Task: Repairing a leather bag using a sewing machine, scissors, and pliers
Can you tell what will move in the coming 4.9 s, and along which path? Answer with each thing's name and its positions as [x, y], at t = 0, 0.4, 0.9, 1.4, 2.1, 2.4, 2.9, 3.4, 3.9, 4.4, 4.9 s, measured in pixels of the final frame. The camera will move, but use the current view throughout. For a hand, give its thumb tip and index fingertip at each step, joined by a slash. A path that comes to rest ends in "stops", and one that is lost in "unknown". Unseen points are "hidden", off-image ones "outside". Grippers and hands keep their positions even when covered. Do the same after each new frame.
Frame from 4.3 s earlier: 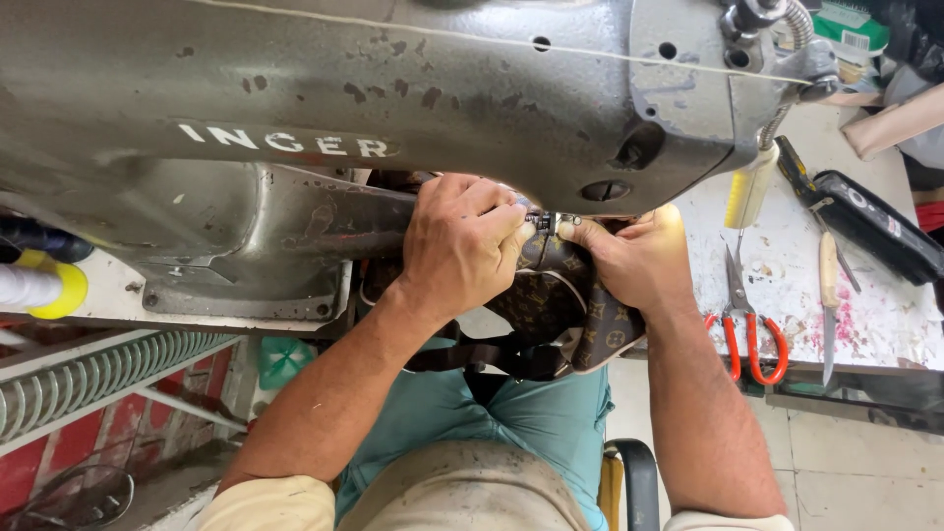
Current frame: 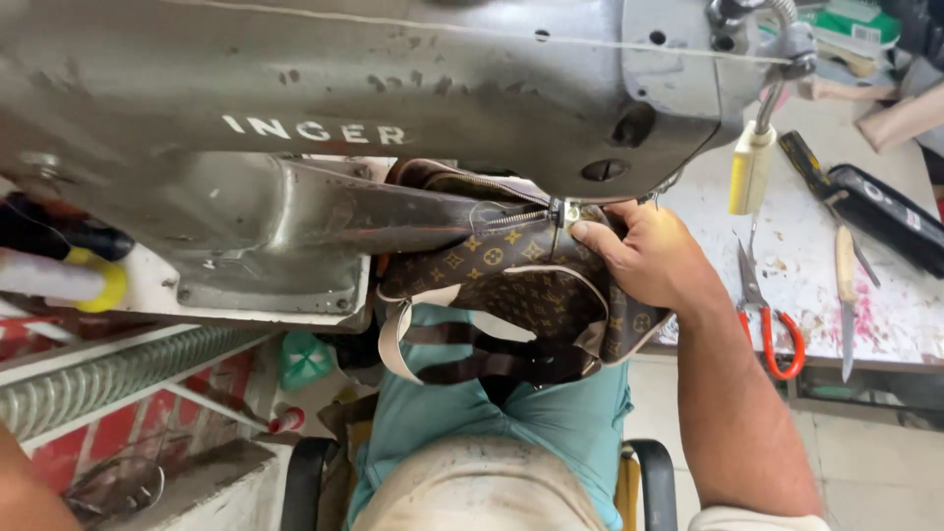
brown monogram leather bag: [519, 277] [538, 302] [541, 316] [548, 338] [560, 351] [559, 349] [556, 347] [571, 342] [579, 338] [547, 329] [542, 327]
red-handled scissors: [757, 307] [757, 307] [757, 307] [757, 307] [764, 301] [766, 302] [767, 319] [681, 335] [676, 317] [621, 381] [610, 361]
right hand: [563, 221]/[571, 215] [610, 263]/[600, 244] [618, 355]/[624, 331] [709, 339]/[727, 330] [779, 319]/[797, 308] [769, 331]/[781, 316] [783, 366]/[783, 325] [686, 346]/[680, 323] [672, 315]/[656, 311] [601, 418]/[619, 371] [587, 399]/[608, 362]

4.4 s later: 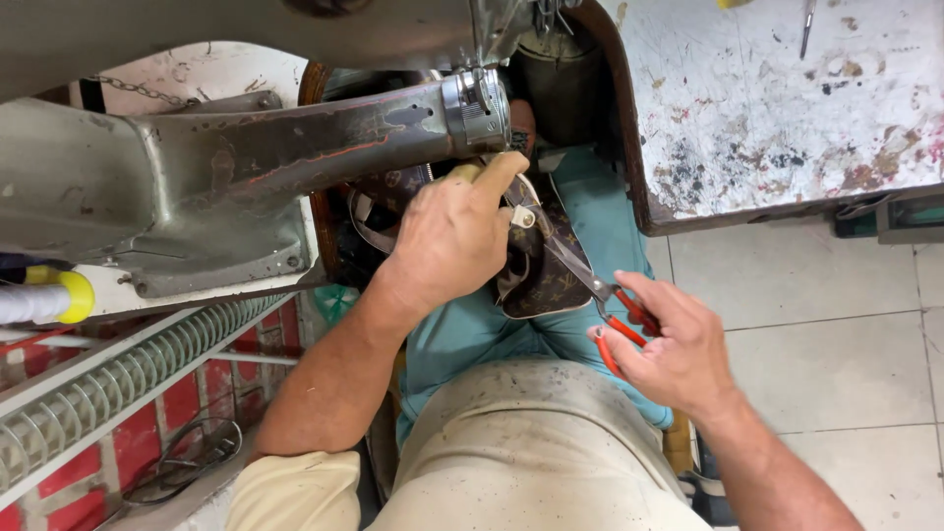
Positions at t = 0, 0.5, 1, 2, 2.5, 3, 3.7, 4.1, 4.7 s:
brown monogram leather bag: [516, 248] [510, 247] [502, 245] [451, 242] [446, 233] [463, 294] [496, 327] [517, 331] [514, 304]
red-handled scissors: [605, 298] [593, 277] [589, 264] [564, 254] [558, 271] [607, 314] [691, 352] [715, 380] [737, 394]
left hand: [503, 215]/[519, 165] [507, 227]/[526, 160] [509, 229]/[527, 164] [488, 214]/[475, 196] [499, 229]/[491, 217] [480, 320]/[470, 301] [619, 435]/[639, 357] [663, 407]/[691, 334] [687, 349]/[672, 353]
right hand: [604, 331]/[618, 275] [585, 313]/[605, 266] [582, 287]/[602, 245] [567, 286]/[573, 234] [528, 282]/[554, 246] [575, 315]/[609, 284] [661, 350]/[688, 321] [674, 368]/[716, 345] [691, 388]/[725, 362]

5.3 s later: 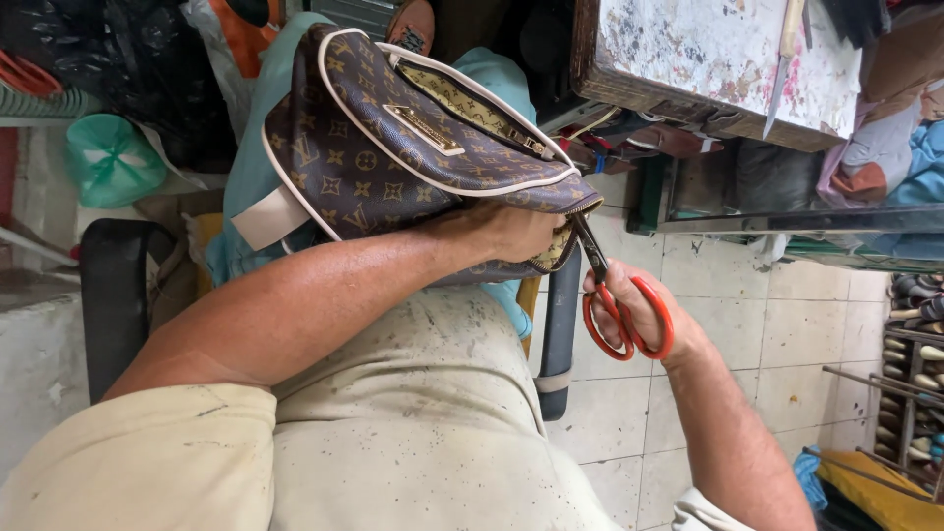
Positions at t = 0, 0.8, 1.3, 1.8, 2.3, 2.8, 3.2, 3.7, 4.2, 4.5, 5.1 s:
brown monogram leather bag: [413, 150] [417, 148] [413, 147] [405, 141] [507, 122] [449, 176] [451, 192] [433, 196] [422, 195] [423, 196] [399, 196]
red-handled scissors: [605, 283] [603, 292] [596, 282] [718, 238] outside [717, 37] stops
left hand: [562, 218]/[546, 238] [566, 216]/[558, 215] [556, 218]/[563, 195] [547, 218]/[571, 166] [470, 176]/[471, 39] [426, 268]/[418, 209] [377, 265]/[345, 264] [349, 308]/[341, 302] [369, 338]/[353, 311] [477, 358]/[406, 292] [477, 261]/[461, 239]
right hand: [615, 267]/[586, 291] [619, 280]/[583, 300] [614, 263]/[575, 286] [670, 248]/[693, 224] [702, 4]/outside [595, 172]/[587, 151] [569, 241]/[560, 240] [497, 320]/[507, 273] [537, 267]/[558, 242] [521, 282]/[522, 281] [504, 299]/[531, 249]

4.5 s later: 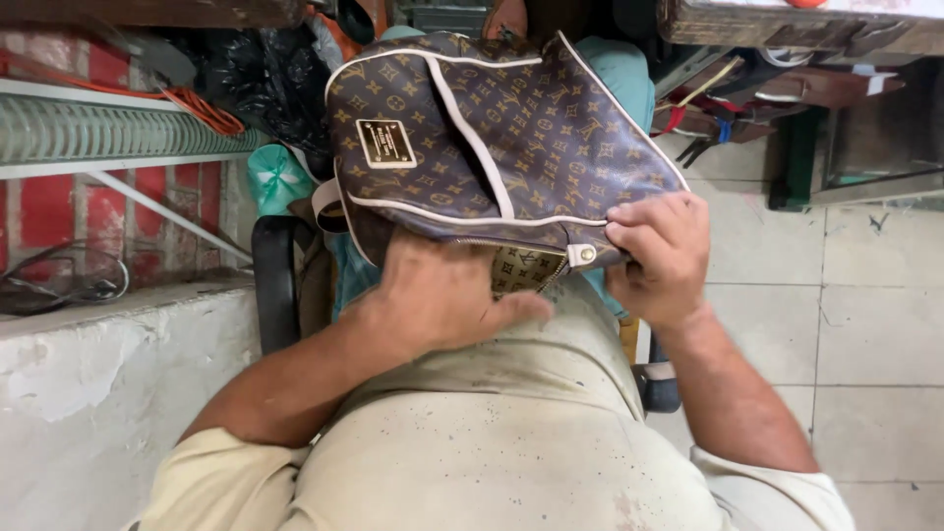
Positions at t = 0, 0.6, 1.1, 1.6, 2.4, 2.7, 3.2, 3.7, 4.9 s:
brown monogram leather bag: [494, 162] [469, 162] [467, 143] [466, 144] [462, 143] [459, 142] [456, 141] [481, 115] [513, 133]
red-handled scissors: outside outside outside outside [678, 201] [678, 194] [708, 187] [690, 159] outside
left hand: [544, 310]/[484, 257] [548, 219]/[536, 204] [551, 203]/[544, 185] [558, 195]/[561, 169] [564, 188]/[575, 159] [559, 192]/[576, 162] [552, 183]/[563, 149] [571, 166]/[565, 145] [474, 122]/[435, 116]
right hand: [602, 245]/[602, 242] [574, 254]/[598, 198] [791, 43]/[825, 39] [812, 28]/outside [683, 236]/[694, 170] [688, 225]/[690, 169] [680, 213]/[712, 166] [645, 166]/[705, 119] outside

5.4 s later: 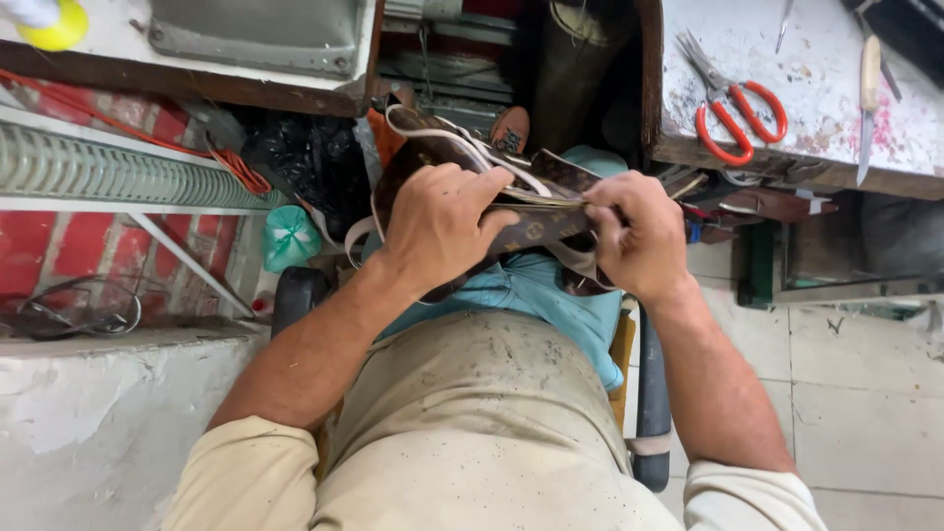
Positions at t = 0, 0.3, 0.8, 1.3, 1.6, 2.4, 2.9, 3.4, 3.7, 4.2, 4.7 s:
brown monogram leather bag: [509, 214] [542, 195] [598, 200] [586, 257] [574, 278] [591, 231] [576, 187] [607, 231] [573, 231] [559, 239] [573, 215]
left hand: [517, 212]/[503, 184] [466, 219]/[452, 114] [536, 165]/[546, 82] [618, 190]/[532, 178] [617, 238]/[541, 230] [567, 108]/[527, 99] [584, 45]/[571, 32] [634, 216]/[640, 189] [605, 232]/[596, 205] [586, 251]/[572, 244] [583, 141]/[569, 150]
right hand: [595, 202]/[590, 208] [689, 221]/[699, 238] [716, 253]/[732, 258] [711, 285]/[763, 260] [664, 247]/[685, 262] [760, 219]/[801, 217] [742, 247]/[741, 237] [666, 207]/[693, 206] [652, 222]/[689, 227] [650, 250]/[685, 257] [640, 175]/[628, 184]

